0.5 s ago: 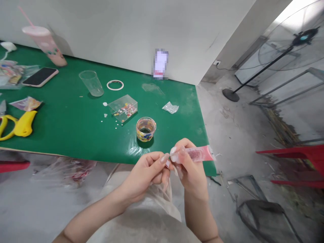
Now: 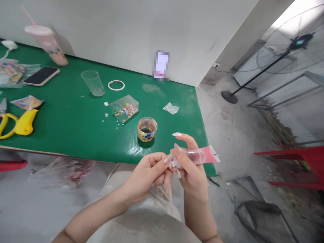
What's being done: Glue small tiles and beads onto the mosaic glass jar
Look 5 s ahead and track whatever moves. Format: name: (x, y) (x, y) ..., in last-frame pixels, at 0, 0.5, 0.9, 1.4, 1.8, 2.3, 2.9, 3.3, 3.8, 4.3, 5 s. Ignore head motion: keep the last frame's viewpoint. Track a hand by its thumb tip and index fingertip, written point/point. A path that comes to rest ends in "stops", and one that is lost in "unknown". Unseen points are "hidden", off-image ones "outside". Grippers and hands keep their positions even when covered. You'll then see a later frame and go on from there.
pink glue tube: (198, 156) (198, 163) (201, 170) (207, 182) (175, 141) (162, 139) stops
colorful mosaic glass jar: (147, 130) (147, 130) (147, 130) (147, 130) (147, 130) (147, 130) (148, 131) (148, 134) (145, 138) (141, 144) (141, 152)
left hand: (172, 154)/(171, 173) (170, 156)/(167, 175) (169, 155)/(165, 175) (173, 157)/(170, 173) (163, 158)/(160, 172) (133, 150)/(132, 154) (122, 138)/(124, 140) (138, 125)/(136, 127) (145, 126)/(137, 131) (144, 127)/(136, 133) (143, 136)/(136, 134)
right hand: (177, 148)/(174, 138) (170, 149)/(163, 140) (172, 153)/(172, 142) (177, 154)/(173, 141) (164, 145)/(168, 134) (152, 143)/(169, 125) (137, 132)/(151, 124) (137, 141)/(148, 127) (138, 136)/(146, 130) (135, 138)/(141, 134) (135, 149)/(137, 142)

